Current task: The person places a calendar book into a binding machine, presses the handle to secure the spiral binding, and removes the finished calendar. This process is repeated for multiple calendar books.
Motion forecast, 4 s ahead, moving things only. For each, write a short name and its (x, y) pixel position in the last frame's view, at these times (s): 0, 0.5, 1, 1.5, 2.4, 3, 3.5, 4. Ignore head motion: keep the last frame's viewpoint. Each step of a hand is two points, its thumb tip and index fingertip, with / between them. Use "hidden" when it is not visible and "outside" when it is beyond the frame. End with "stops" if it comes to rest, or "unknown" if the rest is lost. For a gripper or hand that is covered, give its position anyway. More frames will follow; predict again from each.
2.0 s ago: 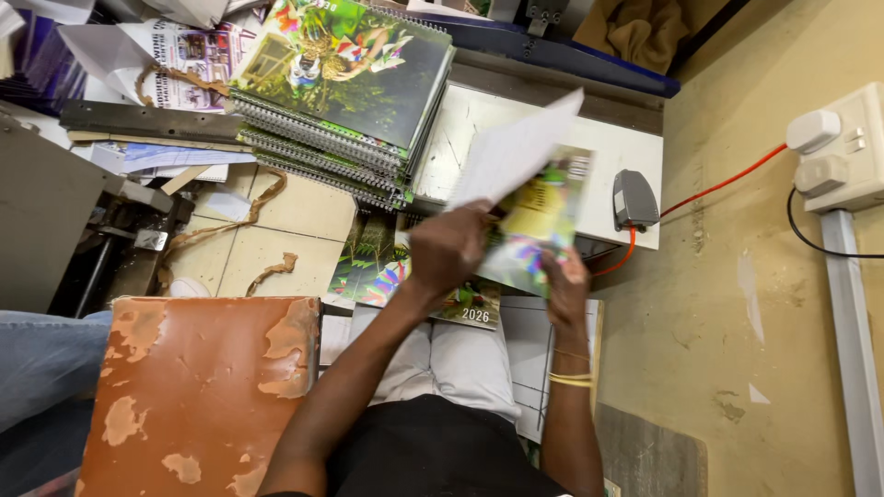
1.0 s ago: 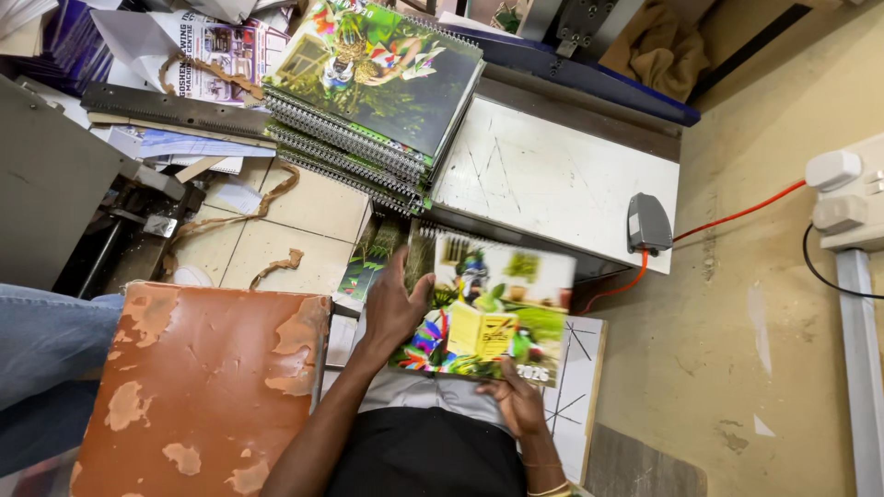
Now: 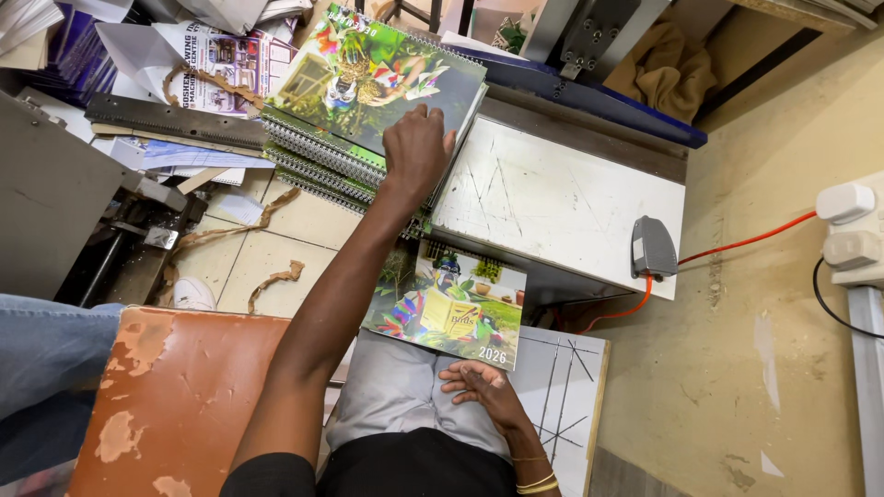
spiral-bound 2026 calendar: (373, 83) (364, 85) (368, 86) (359, 75) (353, 68) (291, 51) (589, 192) (582, 197)
left hand: (456, 132)/(436, 126) (469, 82)/(457, 69) (497, 69)/(458, 52) (482, 70)/(465, 51) (471, 87)/(458, 86) outside (551, 84)/(619, 92) (546, 157)/(557, 152)
right hand: (465, 369)/(449, 368) (476, 366)/(463, 365) (474, 367)/(462, 365) (475, 366)/(462, 363) (477, 364)/(464, 362) (460, 382)/(449, 377) (619, 262)/(709, 196) (625, 194)/(633, 189)

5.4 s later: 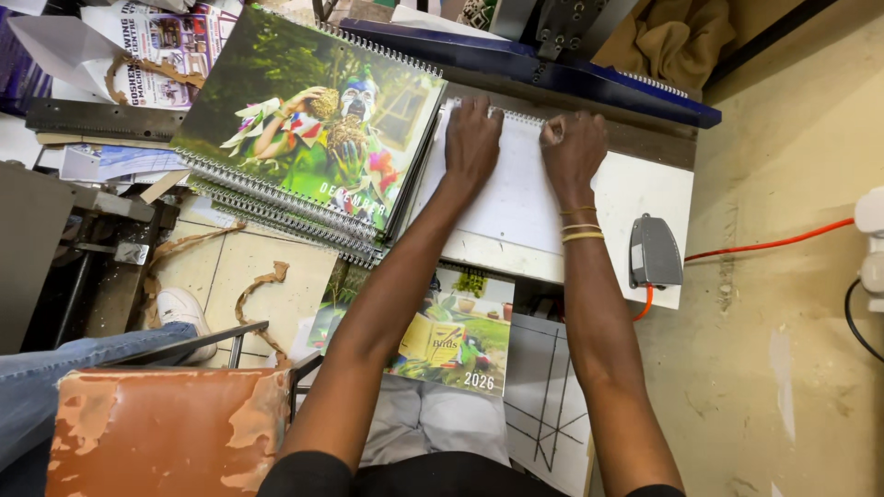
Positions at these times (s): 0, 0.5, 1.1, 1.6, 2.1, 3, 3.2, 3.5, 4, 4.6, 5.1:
spiral-bound 2026 calendar: (508, 182) (512, 148) (511, 149) (507, 152) (513, 153) (515, 153) (510, 154) (517, 159) (540, 173) (506, 164) (509, 153)
left hand: (479, 131)/(490, 119) (481, 121)/(489, 89) (492, 108)/(482, 77) (488, 202)/(492, 156) (479, 202)/(489, 179) (479, 203)/(490, 182) (479, 201)/(490, 181) (482, 206)/(490, 185) (474, 224)/(480, 207) (471, 231)/(490, 225) (476, 195)/(480, 195)
right hand: (552, 129)/(550, 132) (550, 98)/(544, 98) (517, 116)/(543, 93) (514, 117)/(547, 94) (487, 254)/(498, 223) (650, 210)/(674, 201) (649, 212)/(669, 207) (637, 230)/(613, 233) (557, 216)/(553, 214) (505, 207)/(493, 191) (504, 208)/(487, 192)

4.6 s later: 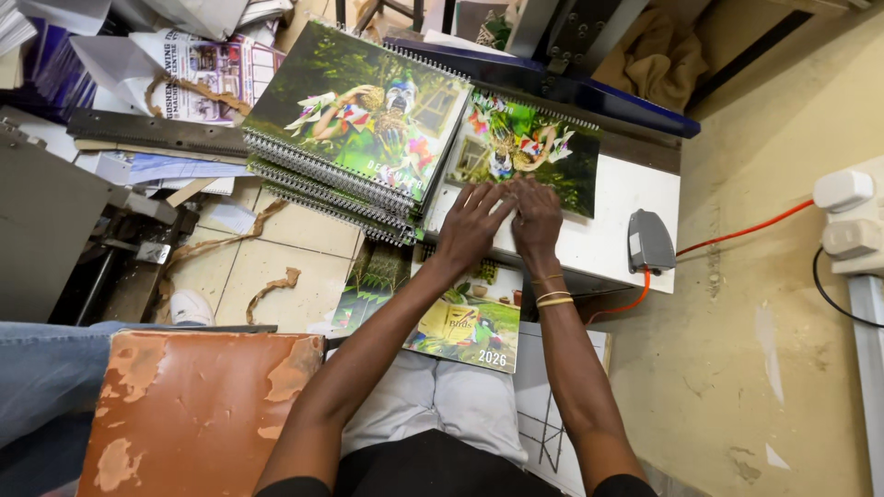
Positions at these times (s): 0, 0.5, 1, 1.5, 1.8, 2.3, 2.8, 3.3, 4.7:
spiral-bound 2026 calendar: (528, 155) (530, 150) (532, 153) (531, 156) (533, 152) (578, 236) (494, 260) (488, 267) (492, 285)
left hand: (496, 210)/(514, 204) (497, 189)/(499, 189) (495, 193)/(501, 186) (498, 190)/(502, 185) (505, 188)/(513, 181) (553, 323)/(553, 278) (505, 336)/(521, 302) (530, 329)/(517, 301) (521, 325)/(493, 264)
right hand: (523, 196)/(514, 180) (521, 198)/(508, 184) (629, 203)/(650, 198) (623, 205)/(658, 188) (551, 202)/(550, 179) (609, 264)/(614, 259) (561, 288)/(535, 277) (566, 301)/(522, 282) (561, 290)/(501, 266)

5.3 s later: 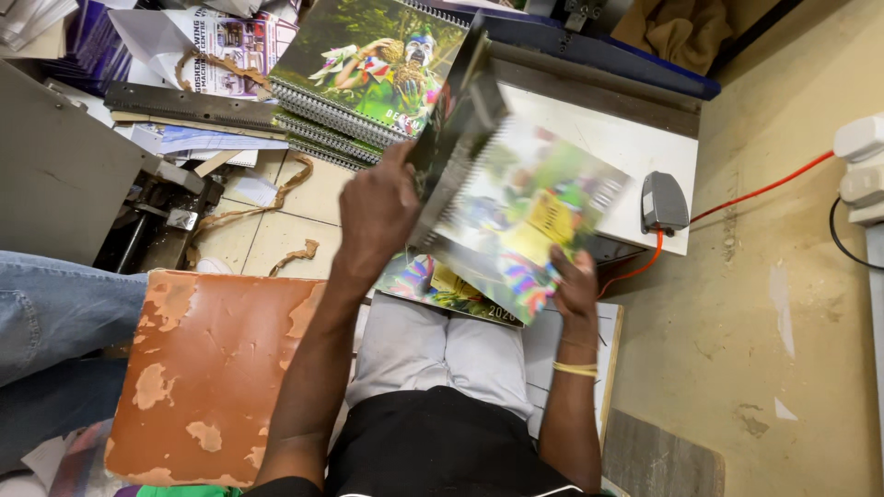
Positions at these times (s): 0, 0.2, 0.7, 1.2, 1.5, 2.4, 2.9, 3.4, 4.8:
spiral-bound 2026 calendar: (522, 214) (617, 227) (510, 288) (468, 268) stops
spiral-bound 2026 calendar: (370, 62) (370, 62) (370, 62) (370, 62) (375, 68) (388, 83) (590, 105) (604, 151) (535, 117)
left hand: (404, 173)/(411, 149) (459, 191)/(430, 111) (469, 277)/(438, 257) (398, 153)/(405, 144) (394, 135)/(394, 138) (436, 145)/(435, 117) (522, 48)/(558, 45) (572, 122)/(577, 117) (512, 79)/(523, 58)
right hand: (551, 240)/(571, 240) (645, 287)/(646, 266) (500, 338)/(496, 327) (463, 319)/(446, 319) (445, 327)/(429, 325) (455, 120)/(440, 105) (682, 120)/(660, 107) (653, 144)/(663, 138) (582, 70)/(579, 79)

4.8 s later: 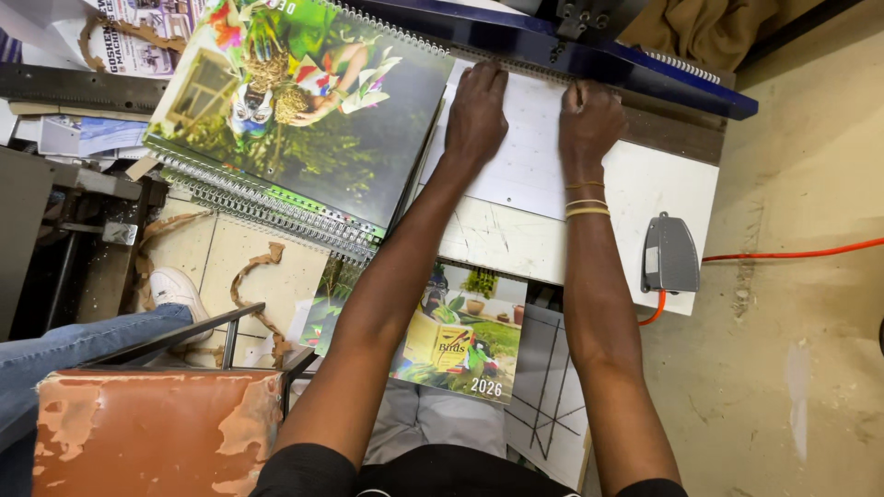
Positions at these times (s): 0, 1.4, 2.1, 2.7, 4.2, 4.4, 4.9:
spiral-bound 2026 calendar: (518, 141) (511, 146) (519, 153) (519, 155) (535, 180) (514, 170) (517, 162)
left hand: (487, 101)/(502, 73) (485, 199)/(490, 173) (486, 199)/(491, 176) (484, 201)/(491, 178) (479, 270)/(492, 265) (473, 233)/(495, 221) (479, 193)/(484, 192)
right hand: (578, 87)/(573, 98) (519, 157)/(541, 124) (552, 251)/(550, 236) (667, 222)/(692, 211) (538, 216)/(526, 188) (508, 212)/(495, 189) (499, 210)/(492, 192)

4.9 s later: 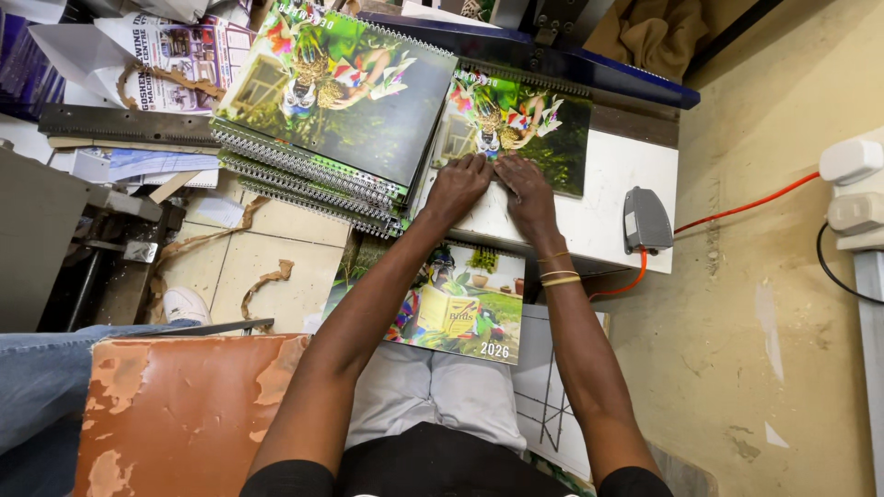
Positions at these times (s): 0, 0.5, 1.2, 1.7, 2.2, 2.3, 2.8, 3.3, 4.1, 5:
spiral-bound 2026 calendar: (514, 134) (515, 135) (518, 125) (604, 162) (497, 227) (495, 229) (491, 225) (502, 212) (541, 219) (495, 338)
left hand: (482, 170)/(486, 169) (483, 172)/(487, 170) (489, 161)/(490, 158) (585, 246)/(593, 216) (507, 316)/(516, 282) (507, 313)/(516, 284) (525, 315)/(516, 284) (521, 278)/(512, 264) (385, 213)/(342, 170) (428, 292)/(425, 272)
right hand: (500, 181)/(493, 166) (634, 177)/(657, 169) (549, 207)/(563, 185) (605, 220)/(612, 213) (559, 258)/(526, 240) (567, 260)/(522, 238) (514, 264)/(515, 254) (523, 273)/(513, 273) (589, 301)/(596, 274) (511, 387)/(500, 379)

